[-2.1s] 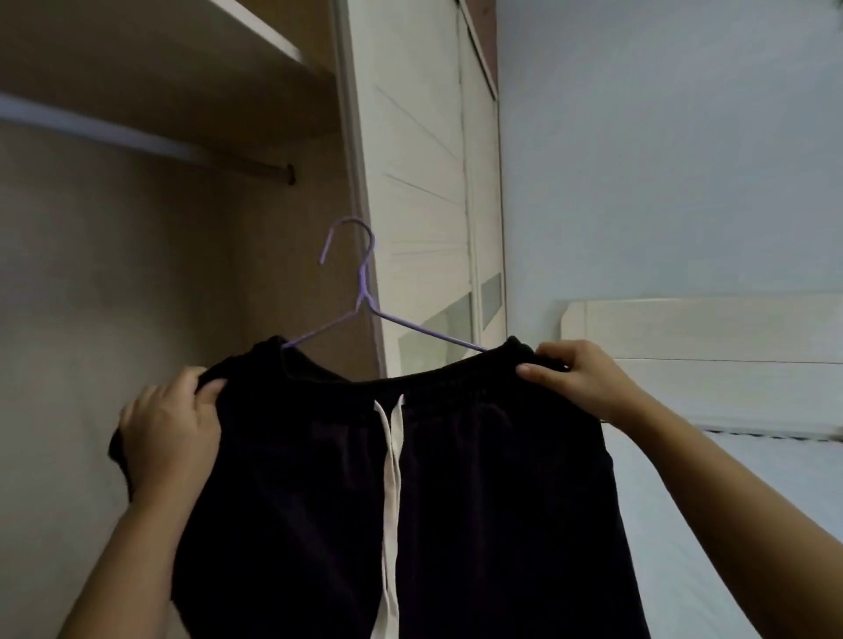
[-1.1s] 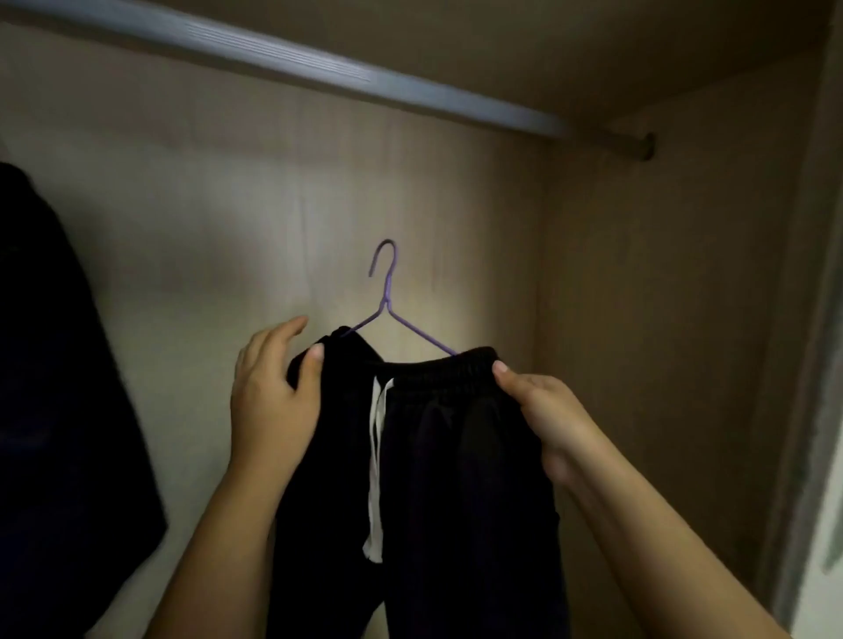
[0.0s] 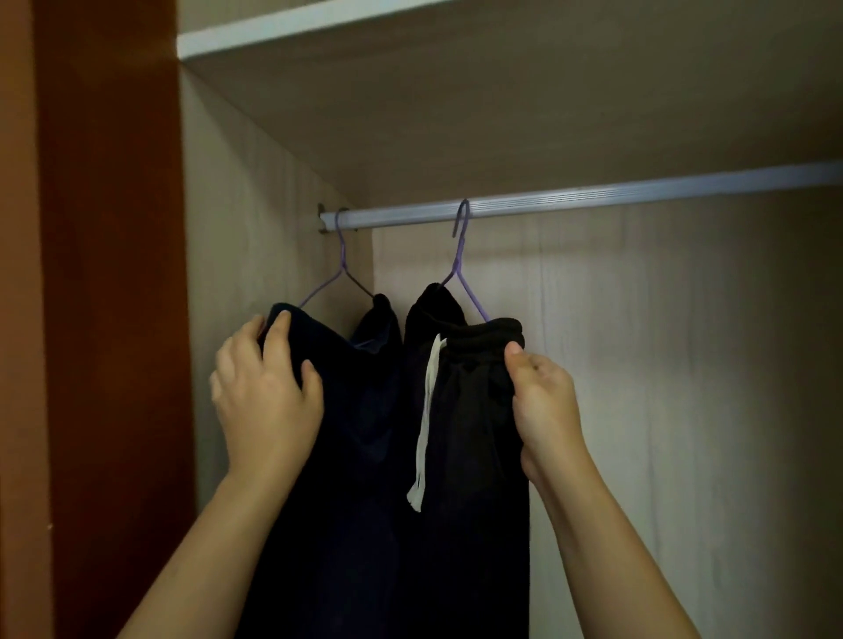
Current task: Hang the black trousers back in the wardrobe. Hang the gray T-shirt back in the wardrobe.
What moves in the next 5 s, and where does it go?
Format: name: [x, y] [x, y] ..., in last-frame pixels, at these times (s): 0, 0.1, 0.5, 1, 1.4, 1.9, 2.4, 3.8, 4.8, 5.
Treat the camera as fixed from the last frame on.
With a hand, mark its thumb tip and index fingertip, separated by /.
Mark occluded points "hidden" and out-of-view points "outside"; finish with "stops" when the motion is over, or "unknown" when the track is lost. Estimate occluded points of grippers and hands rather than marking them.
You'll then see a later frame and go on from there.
black drawstring trousers on a purple hanger: [464, 474] [452, 477] [410, 465] [371, 459] [336, 487] [326, 518] [326, 518] hidden hidden hidden
left hand: [304, 363]/[277, 313] [302, 361]/[275, 311] [300, 367]/[290, 328] [293, 370]/[289, 332] [289, 378]/[287, 339] [262, 581]/[252, 514] outside unknown
right hand: [504, 338]/[484, 370] [494, 325]/[482, 359] [442, 302]/[436, 335] [384, 299]/[376, 324] [336, 335]/[341, 355] [342, 610]/[354, 582] outside outside unknown

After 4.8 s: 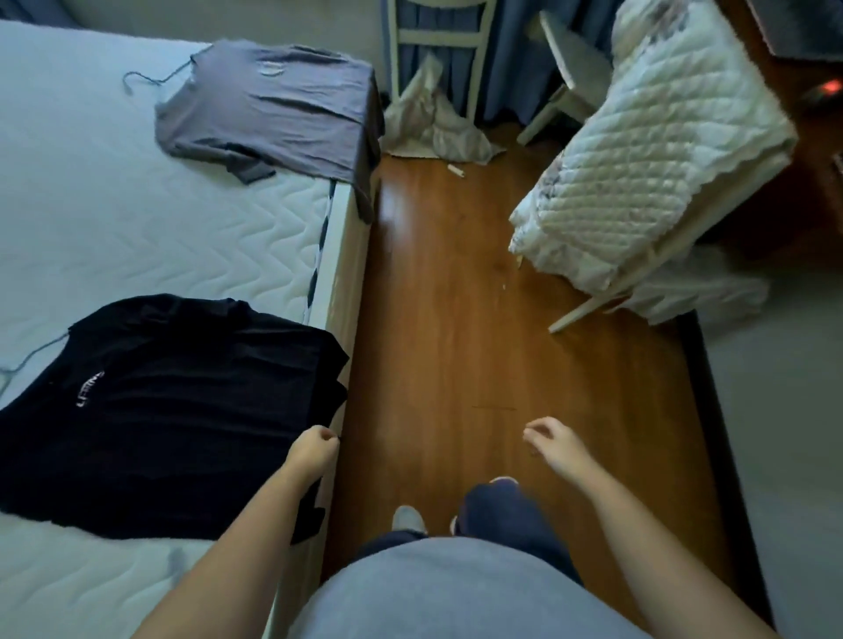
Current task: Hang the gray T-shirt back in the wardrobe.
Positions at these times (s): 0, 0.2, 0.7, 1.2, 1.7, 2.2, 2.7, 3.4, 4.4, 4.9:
gray T-shirt on a blue hanger: [277, 112] [277, 112] [277, 112] [277, 112] [277, 112] [277, 112] [261, 124] [289, 54] [330, 84] [486, 253]
left hand: [334, 441]/[337, 440] [354, 358]/[362, 357] [301, 212]/[306, 211] [276, 136]/[282, 140] [271, 82]/[272, 83] [187, 109]/[184, 117] [162, 129]/[161, 141] [195, 28]/[196, 15] [429, 29]/[433, 26] [710, 232]/[707, 259]
right hand: [526, 433]/[525, 433] [531, 366]/[533, 369] [456, 146]/[462, 156] [373, 49]/[375, 59] outside/[343, 7] [231, 24]/[233, 32] [215, 46]/[218, 48] outside outside [312, 173]/[324, 131]

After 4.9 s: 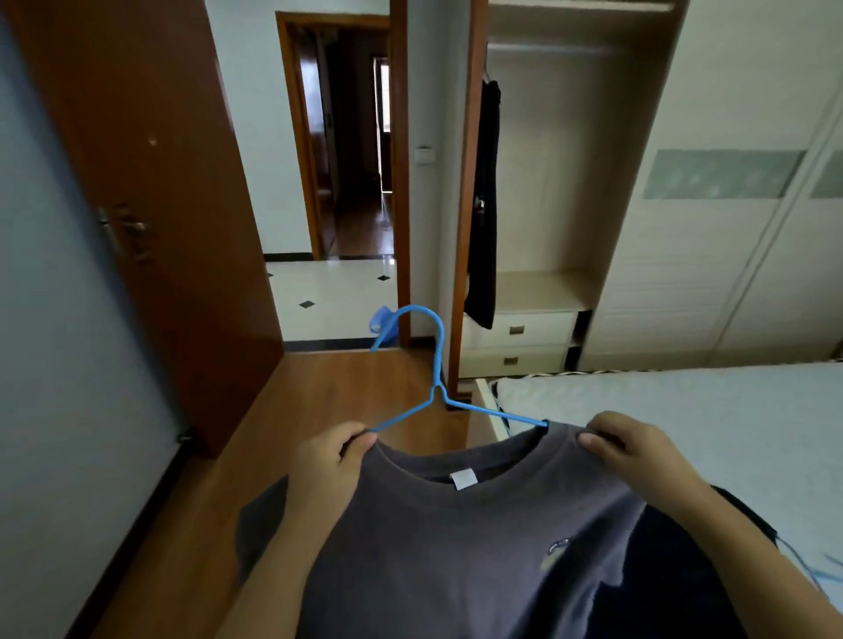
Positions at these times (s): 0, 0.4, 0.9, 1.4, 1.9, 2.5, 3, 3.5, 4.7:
gray T-shirt on a blue hanger: [454, 560] [407, 409] [381, 320] [427, 290] [509, 268] [539, 221] [540, 192] [538, 156] [517, 159]
left hand: [366, 430]/[367, 424] [342, 298]/[344, 297] [331, 230]/[333, 232] [402, 214]/[402, 215] [504, 194]/[505, 195] [512, 171]/[514, 164] [512, 138]/[512, 131] [504, 111]/[499, 94] [503, 123]/[499, 105]
right hand: [577, 435]/[586, 449] [457, 298]/[460, 308] [433, 244]/[430, 246] [479, 238]/[476, 240] [572, 224]/[570, 227] [555, 181]/[551, 186] [543, 147]/[540, 153] [541, 111]/[539, 117] [522, 109]/[521, 108]

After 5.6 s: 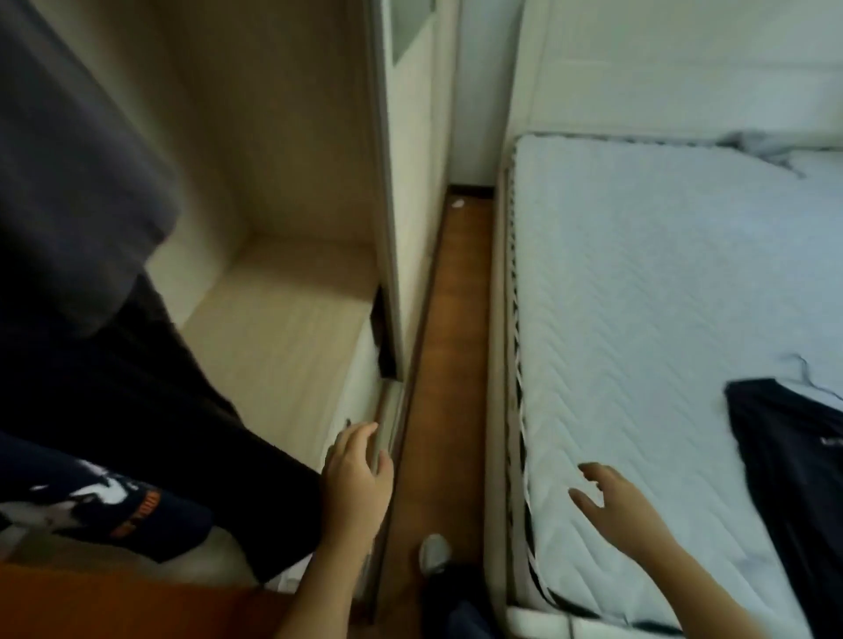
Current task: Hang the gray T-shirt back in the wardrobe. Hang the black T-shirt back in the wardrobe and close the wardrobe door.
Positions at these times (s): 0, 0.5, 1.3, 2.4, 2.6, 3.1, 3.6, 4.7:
black T-shirt on a blue hanger: [797, 481] [797, 481] [797, 481] [797, 481] [797, 481] [826, 494] outside outside
left hand: [382, 449]/[376, 426] [494, 616]/[491, 593] outside [821, 472]/[801, 467] [776, 426]/[756, 420] [737, 383]/[722, 380] outside outside
right hand: [569, 491]/[577, 467] outside outside outside outside outside outside outside

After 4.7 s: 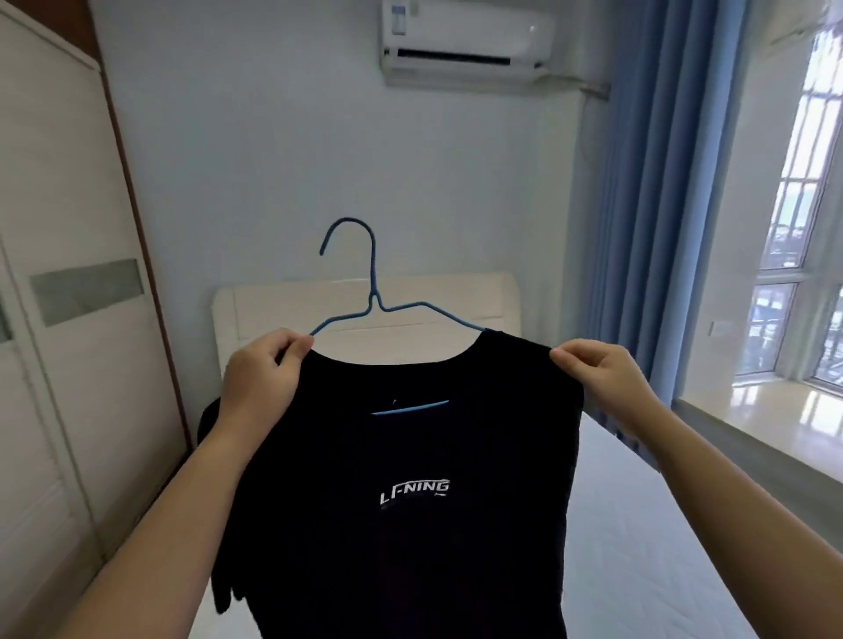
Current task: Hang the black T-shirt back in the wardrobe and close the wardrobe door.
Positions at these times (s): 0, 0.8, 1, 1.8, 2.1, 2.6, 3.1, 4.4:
black T-shirt on a blue hanger: [408, 514] [355, 462] [355, 458] [304, 524] outside hidden hidden hidden
left hand: [308, 333]/[312, 349] [253, 304]/[266, 318] [238, 303]/[251, 310] [98, 335]/[110, 338] outside unknown
right hand: [551, 350]/[538, 361] [439, 305]/[440, 319] [415, 293]/[411, 305] [391, 316]/[399, 336] [293, 392]/[325, 410] unknown

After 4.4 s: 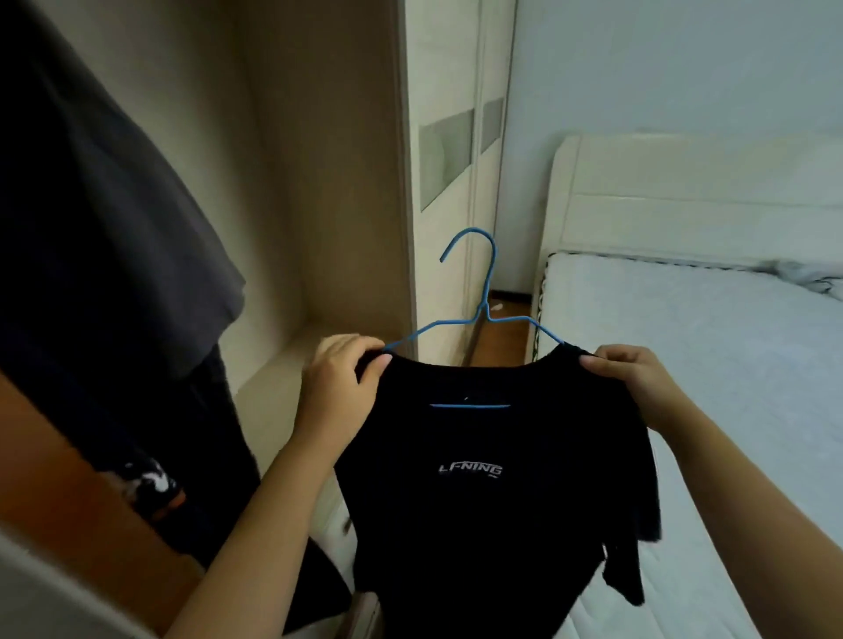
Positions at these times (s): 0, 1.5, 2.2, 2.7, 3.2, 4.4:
black drawstring trousers on a purple hanger: [138, 395] [138, 395] [138, 395] [138, 395] [138, 395] [47, 294]
black T-shirt on a blue hanger: [481, 501] [245, 93] [132, 100] [168, 124] stops
left hand: [381, 349]/[377, 345] [67, 52]/outside [46, 57]/outside [138, 163]/[52, 69] [194, 363]/[121, 335] [197, 364]/[160, 362]
right hand: [577, 356]/[600, 373] outside/[177, 7] outside [104, 97]/[87, 66] [266, 390]/[256, 355] [264, 343]/[258, 338]

